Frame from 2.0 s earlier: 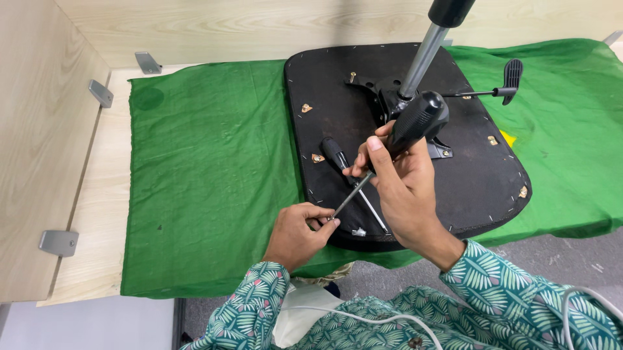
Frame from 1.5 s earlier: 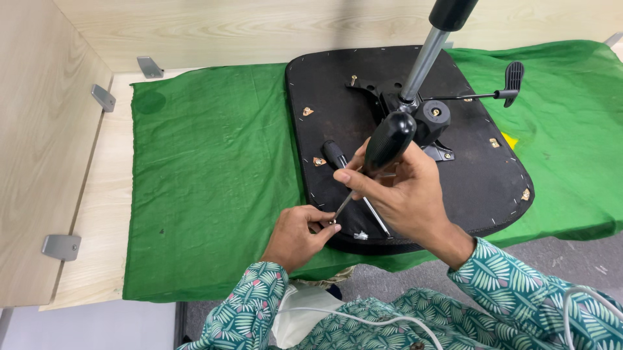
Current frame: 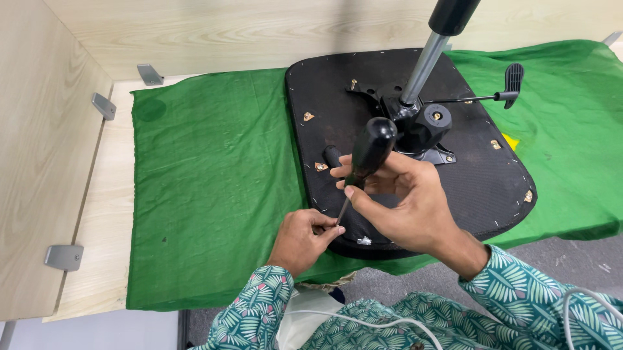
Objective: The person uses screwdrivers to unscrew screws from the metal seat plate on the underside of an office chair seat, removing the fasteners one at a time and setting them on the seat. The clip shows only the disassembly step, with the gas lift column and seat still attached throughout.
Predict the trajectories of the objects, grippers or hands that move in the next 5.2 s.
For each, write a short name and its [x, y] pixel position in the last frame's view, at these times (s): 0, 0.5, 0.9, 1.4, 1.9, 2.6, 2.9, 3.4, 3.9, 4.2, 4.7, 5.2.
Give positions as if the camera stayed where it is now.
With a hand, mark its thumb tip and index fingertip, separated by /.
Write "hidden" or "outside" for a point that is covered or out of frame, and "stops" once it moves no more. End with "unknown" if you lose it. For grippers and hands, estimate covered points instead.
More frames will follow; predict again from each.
long black-handled flathead screwdriver: [356, 180] [376, 159] [377, 188] [352, 146] stops
shorter black-handled Phillips screwdriver: [334, 158] [334, 158] [334, 158] [334, 158] [355, 184] [352, 175] [350, 189] [349, 197] [352, 190] [347, 187] [354, 181] [354, 185]
right hand: [350, 193]/[344, 159] [363, 148]/[363, 132] [362, 177]/[371, 160] [350, 177]/[364, 159] [354, 187]/[362, 164] [352, 179]/[362, 153] [350, 193]/[358, 165] [346, 205]/[353, 173] [343, 203]/[350, 176] [337, 208]/[338, 188] [344, 198]/[339, 186] [348, 204]/[352, 164]

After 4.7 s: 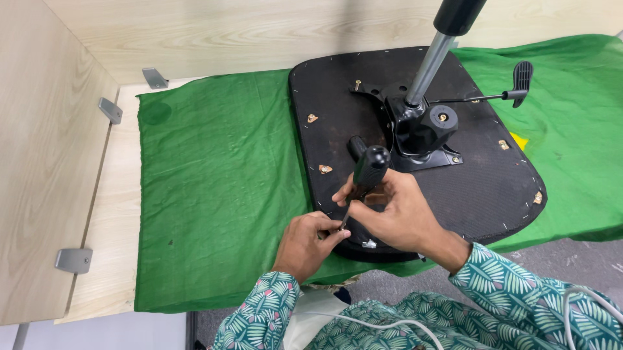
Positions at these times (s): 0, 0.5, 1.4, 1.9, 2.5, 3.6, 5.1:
shorter black-handled Phillips screwdriver: [358, 192] [360, 197] [353, 215] [350, 214] [348, 216] [357, 187] [353, 189]
right hand: [348, 202]/[344, 190] [353, 208]/[356, 167] [343, 230]/[347, 223] [336, 226]/[341, 219] [335, 229]/[339, 218] [349, 183]/[354, 167] [346, 207]/[341, 199]

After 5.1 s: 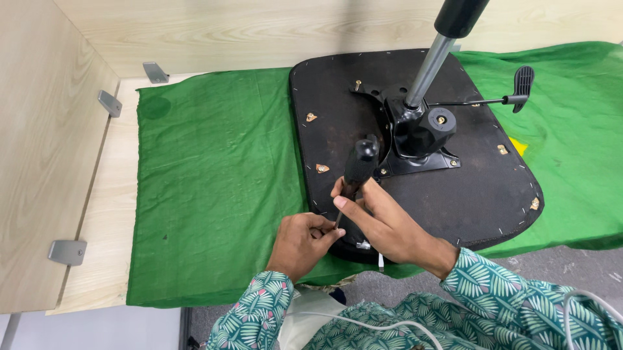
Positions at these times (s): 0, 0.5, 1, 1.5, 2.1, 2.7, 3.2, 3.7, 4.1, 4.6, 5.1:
shorter black-handled Phillips screwdriver: [350, 187] [354, 197] [349, 189] [343, 197] [351, 190] [374, 147] [348, 132] [341, 131] [333, 131] [336, 130] [333, 124]
small brass screw: [336, 229] [338, 229] [337, 229] [338, 227] [337, 228] [334, 228] [319, 169] stops
left hand: [340, 233]/[332, 227] [342, 235]/[336, 227] [342, 233]/[333, 225] [342, 234]/[336, 228] [344, 233]/[336, 224] [345, 234]/[334, 228] [318, 175]/[308, 155] [321, 172]/[318, 169] stops
right hand: [342, 204]/[338, 197] [347, 218]/[339, 195] [335, 204]/[338, 191] [337, 215]/[335, 190] [340, 204]/[343, 179] [368, 154]/[367, 132] [340, 138]/[342, 118] [333, 137]/[336, 116] [325, 135]/[330, 123] [329, 135]/[331, 128] [317, 127]/[327, 116]

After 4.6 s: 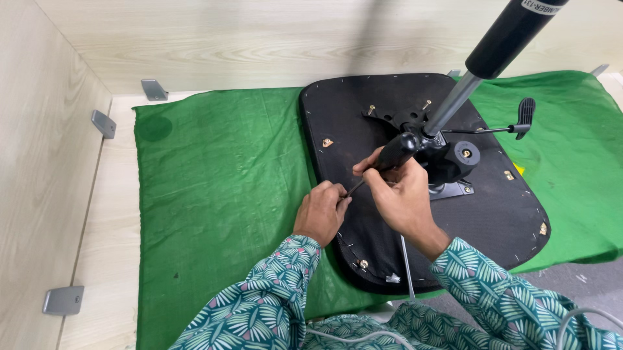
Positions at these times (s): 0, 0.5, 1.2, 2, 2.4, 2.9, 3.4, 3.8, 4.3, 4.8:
shorter black-handled Phillips screwdriver: [377, 167] [373, 161] [364, 158] [362, 148] [356, 179] [365, 184] [363, 186] [369, 184] [385, 147] [374, 162]
right hand: [369, 172]/[371, 164] [356, 164]/[366, 151] [355, 168]/[361, 146] [348, 158]/[348, 138] [344, 184]/[348, 182] [340, 194]/[355, 187] [341, 192]/[357, 192] [349, 177]/[353, 185] [374, 128]/[380, 138] [367, 149]/[371, 149]

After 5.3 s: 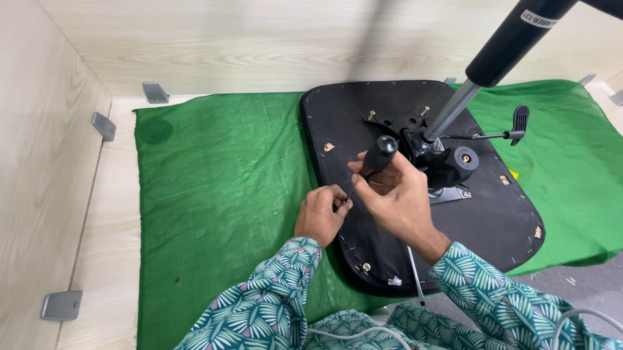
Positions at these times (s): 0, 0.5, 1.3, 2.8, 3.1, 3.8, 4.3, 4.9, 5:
long black-handled flathead screwdriver: [409, 248] [409, 248] [409, 248] [409, 248] [409, 248] [407, 233] [419, 186] hidden hidden
shorter black-handled Phillips screwdriver: [366, 173] [368, 174] [374, 163] [372, 197] [371, 203] stops
right hand: [357, 178]/[363, 161] [348, 176]/[361, 166] [364, 166]/[379, 148] [363, 190]/[382, 167] [360, 196]/[381, 176] [387, 199]/[403, 171] [396, 134]/[412, 104] [394, 133]/[417, 101] [395, 131]/[421, 100]

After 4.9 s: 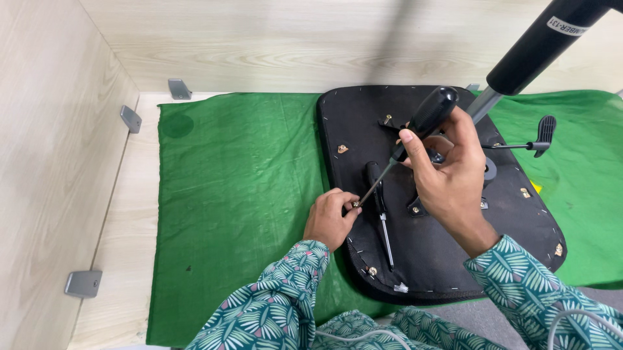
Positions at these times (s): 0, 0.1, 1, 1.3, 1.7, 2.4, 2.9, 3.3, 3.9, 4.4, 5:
long black-handled flathead screwdriver: [397, 157] [402, 158] [437, 177] [447, 181] [471, 194] [459, 175] [411, 194] [405, 200] [404, 204] [407, 207] [410, 206]
right hand: [404, 135]/[429, 104] [405, 134]/[433, 104] [391, 161]/[404, 136] [394, 157]/[413, 147] [399, 156]/[429, 146] [408, 138]/[402, 117] [371, 192]/[371, 193] [369, 202]/[366, 195] stops

